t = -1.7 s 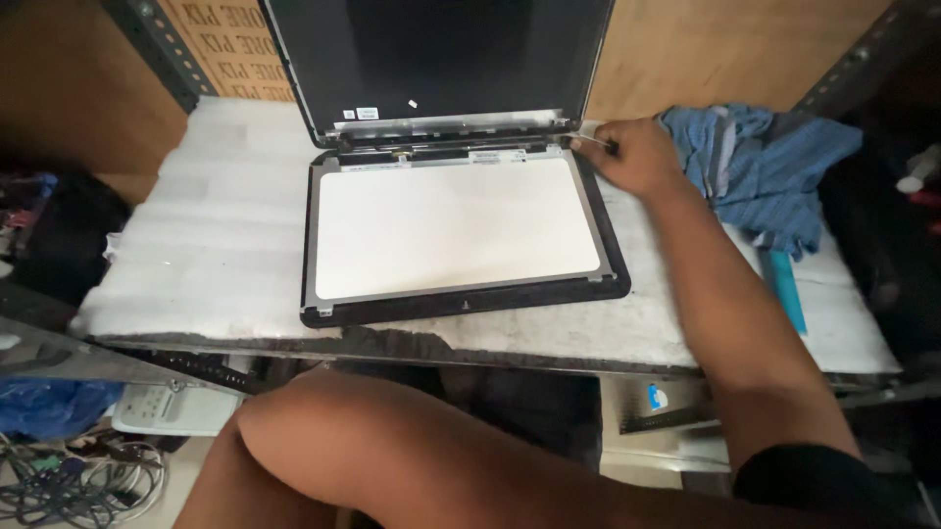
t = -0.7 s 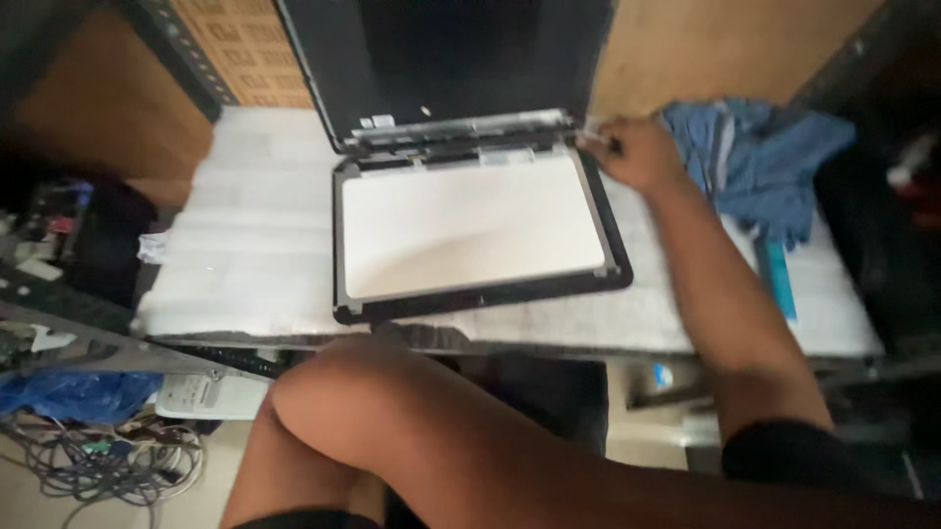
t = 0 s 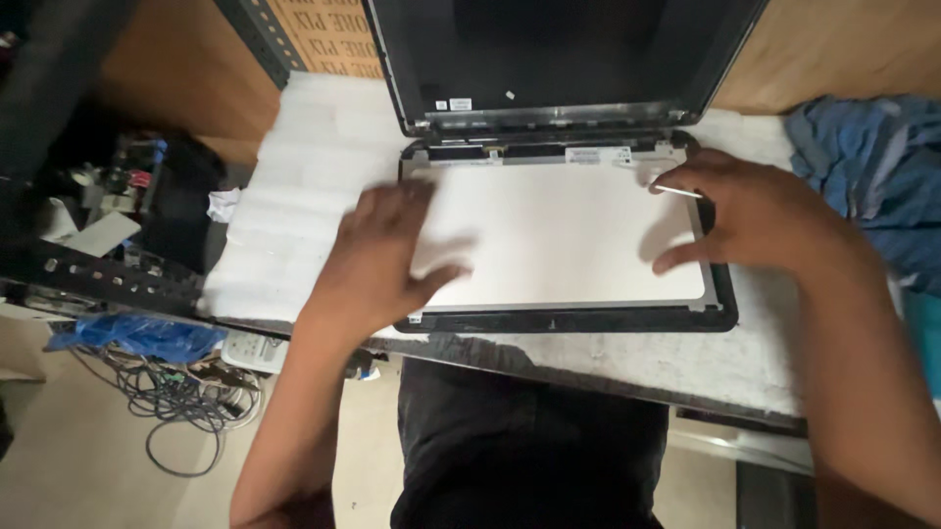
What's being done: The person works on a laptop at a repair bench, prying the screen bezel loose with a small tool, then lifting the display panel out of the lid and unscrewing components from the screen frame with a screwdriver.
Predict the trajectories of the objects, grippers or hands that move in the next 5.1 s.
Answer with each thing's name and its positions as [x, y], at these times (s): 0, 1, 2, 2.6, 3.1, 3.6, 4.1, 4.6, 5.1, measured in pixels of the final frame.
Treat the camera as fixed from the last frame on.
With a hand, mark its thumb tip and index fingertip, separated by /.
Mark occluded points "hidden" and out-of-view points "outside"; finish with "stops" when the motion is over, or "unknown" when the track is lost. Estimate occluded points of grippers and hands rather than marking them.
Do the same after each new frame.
laptop display panel: [556, 232] [547, 233] [551, 228] [549, 219] [558, 182] [554, 167] [544, 201] [537, 207] [538, 196]
black screen bezel: [562, 238] [553, 238] [556, 235] [555, 228] [573, 211] [565, 191] [553, 220] [548, 228] [542, 215]
small black-handled screwdriver: [701, 198] [715, 240] [744, 208] [746, 238] [794, 250] [832, 266] [786, 353] [770, 378] [788, 349]
left hand: [471, 280]/[441, 194] [448, 293]/[410, 235] [456, 316]/[401, 225] [442, 304]/[442, 238] [429, 213]/[414, 184] [423, 184]/[400, 164] [379, 235]/[387, 240] [374, 243]/[376, 224] [376, 238]/[366, 209]
right hand: [660, 269]/[665, 188] [654, 242]/[702, 217] [682, 202]/[704, 209] [664, 258]/[707, 205] [713, 292]/[719, 218] [770, 209]/[787, 201] [746, 293]/[754, 305] [733, 311]/[736, 314] [751, 298]/[751, 308]

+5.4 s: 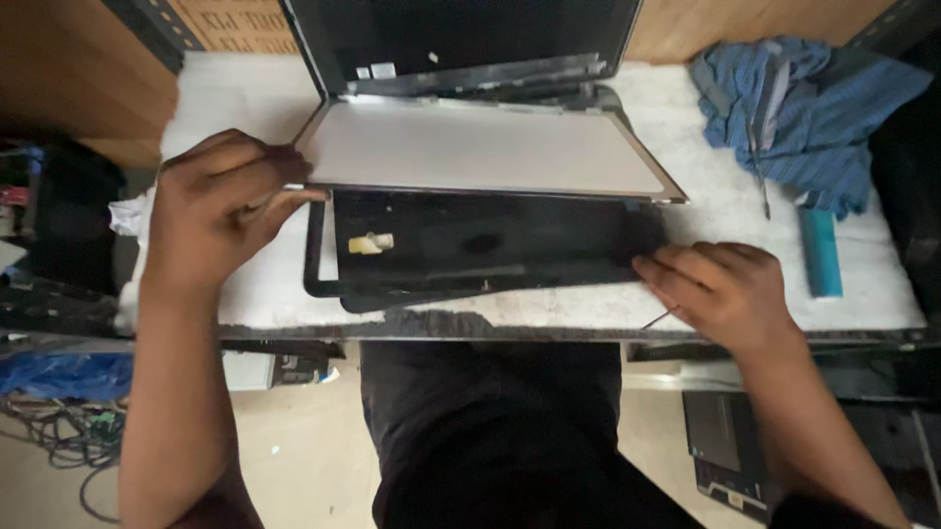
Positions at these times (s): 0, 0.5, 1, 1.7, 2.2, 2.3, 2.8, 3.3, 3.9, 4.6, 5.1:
laptop display panel: [479, 147] outside outside outside outside outside outside outside [469, 6] [480, 34] [478, 27]
small black-handled screwdriver: [679, 307] [677, 30] [664, 11] [670, 22] [668, 16] [667, 15] [671, 12] outside [657, 20] [551, 128] [473, 207]
left hand: [325, 182]/[298, 156] [274, 34]/[286, 28] [317, 44]/[296, 39] [304, 14]/[295, 11] outside outside outside [306, 0]/[310, 11] [325, 37]/[309, 7] [317, 34]/[295, 38] [342, 45]/[337, 42]
right hand: [642, 280]/[660, 279] [625, 33]/[647, 49] [625, 11]/outside [629, 20]/outside [626, 21]/outside [636, 16]/outside [629, 14]/outside [617, 1]/outside [629, 17]/[635, 9] [470, 210]/[455, 203] [470, 204]/[463, 202]

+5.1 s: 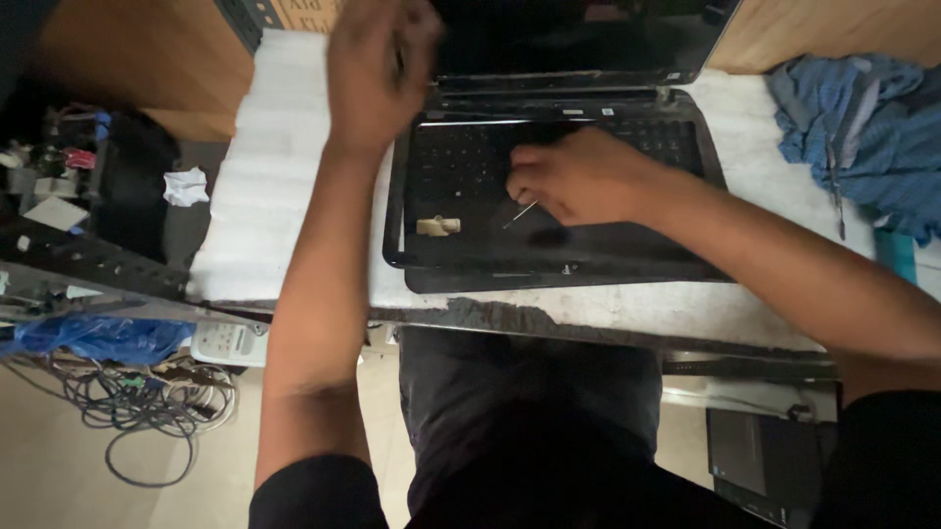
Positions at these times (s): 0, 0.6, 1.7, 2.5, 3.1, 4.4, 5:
laptop display panel: [566, 22] [561, 3] outside outside outside outside outside
small black-handled screwdriver: [535, 203] [566, 93] [556, 115] [558, 116] [566, 115] outside outside
left hand: [428, 31]/[425, 28] [511, 119]/[514, 99] [493, 96]/[494, 80] [498, 104]/[495, 91] [503, 105]/[510, 65] outside outside
right hand: [531, 200]/[525, 197] [534, 114]/[523, 116] [570, 146]/[547, 104] [579, 144]/[552, 103] [582, 135]/[581, 103] outside outside

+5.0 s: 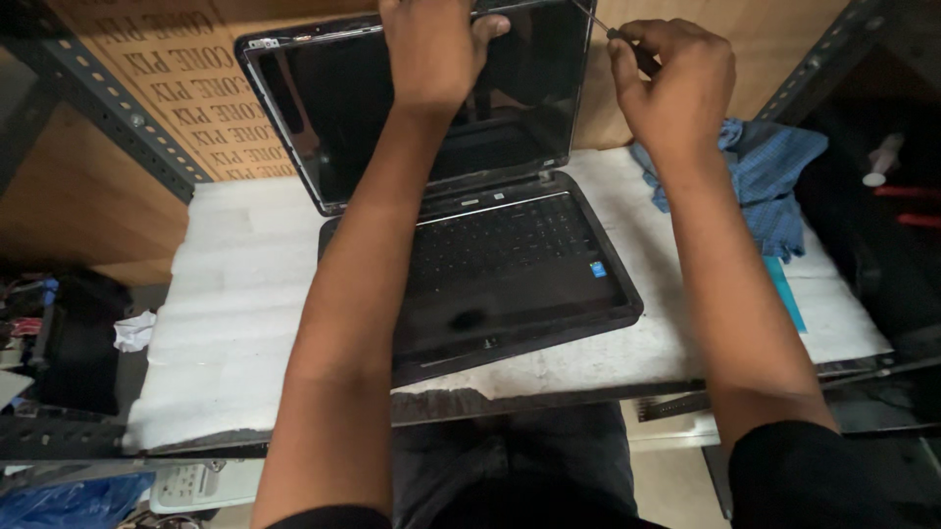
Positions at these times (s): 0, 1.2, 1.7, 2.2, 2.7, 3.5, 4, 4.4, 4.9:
small black-handled screwdriver: [613, 34] [568, 88] [572, 77] [613, 36] [607, 35] [607, 34] [606, 39] [610, 53] [575, 76]
left hand: [498, 25]/[467, 14] [508, 82]/[509, 64] [517, 64]/outside [528, 25]/outside [530, 29]/outside [518, 32]/outside [525, 30]/outside unknown
right hand: [623, 46]/[626, 37] [575, 102]/[580, 78] [581, 91]/[585, 75] [619, 55]/[624, 32] [604, 52]/[620, 38] [611, 41]/[618, 44] [612, 48]/[619, 49] [615, 63]/[620, 61] [576, 83]/[583, 71]

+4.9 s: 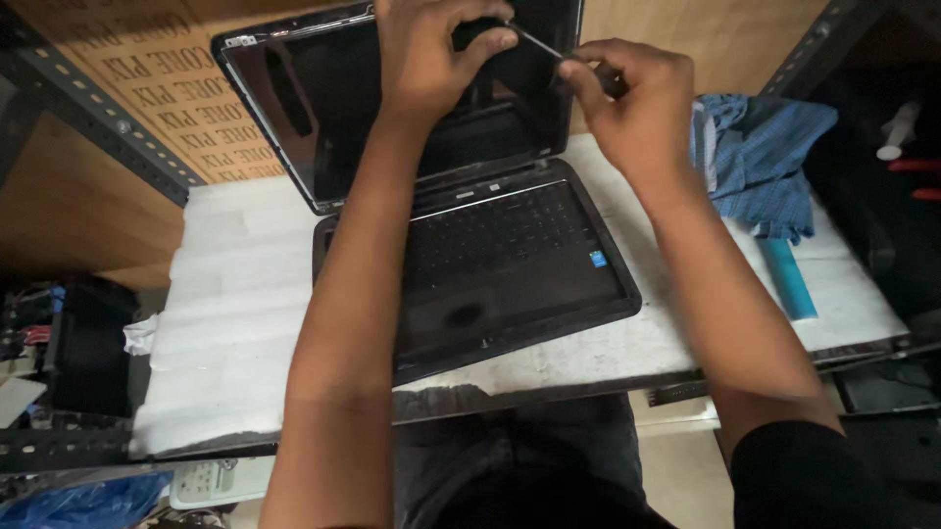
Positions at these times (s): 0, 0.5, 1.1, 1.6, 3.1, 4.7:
laptop display panel: [415, 96] [473, 82] [458, 84] [444, 87] [403, 101] [400, 104]
small black-handled screwdriver: [566, 59] [552, 78] [561, 84] [561, 87] [613, 23] [597, 7]
left hand: [510, 36]/[497, 18] [498, 56]/[486, 37] [501, 78]/[488, 51] [509, 87]/[490, 61] [516, 27]/outside [521, 18]/outside
right hand: [567, 66]/[575, 53] [553, 87]/[564, 73] [560, 103]/[571, 80] [561, 106]/[571, 83] [614, 38]/[624, 24] [613, 16]/[614, 15]

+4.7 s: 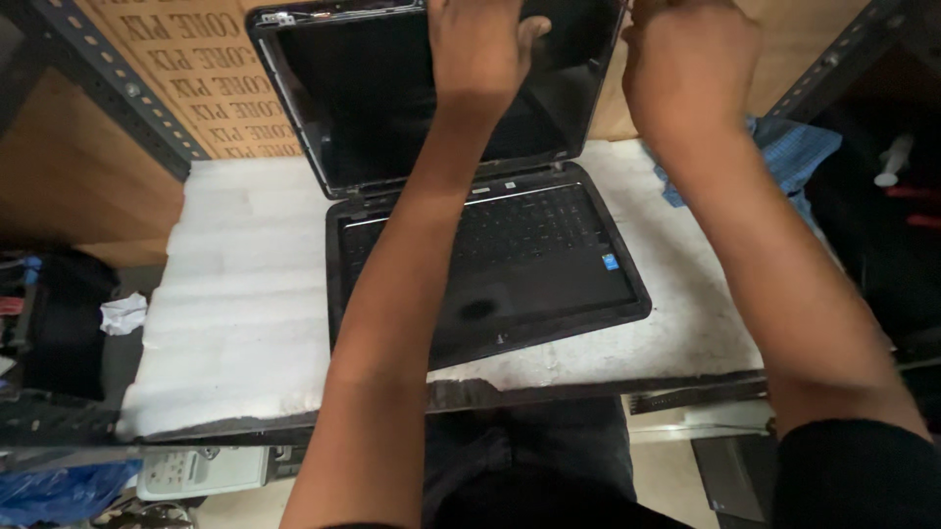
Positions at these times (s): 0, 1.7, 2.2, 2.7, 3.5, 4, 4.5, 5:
laptop display panel: [444, 88] [415, 115] [415, 115] [415, 115] [415, 115] [415, 115] [416, 97] [423, 98]
small black-handled screwdriver: [629, 15] hidden hidden hidden [433, 157] [431, 154] [406, 85] [355, 58]
left hand: [551, 19]/outside [431, 162]/[444, 156] [400, 272]/[403, 265] [402, 240]/[394, 230] [378, 153]/[349, 129] [373, 150]/[347, 130] [337, 63]/[279, 23] [324, 20]/outside

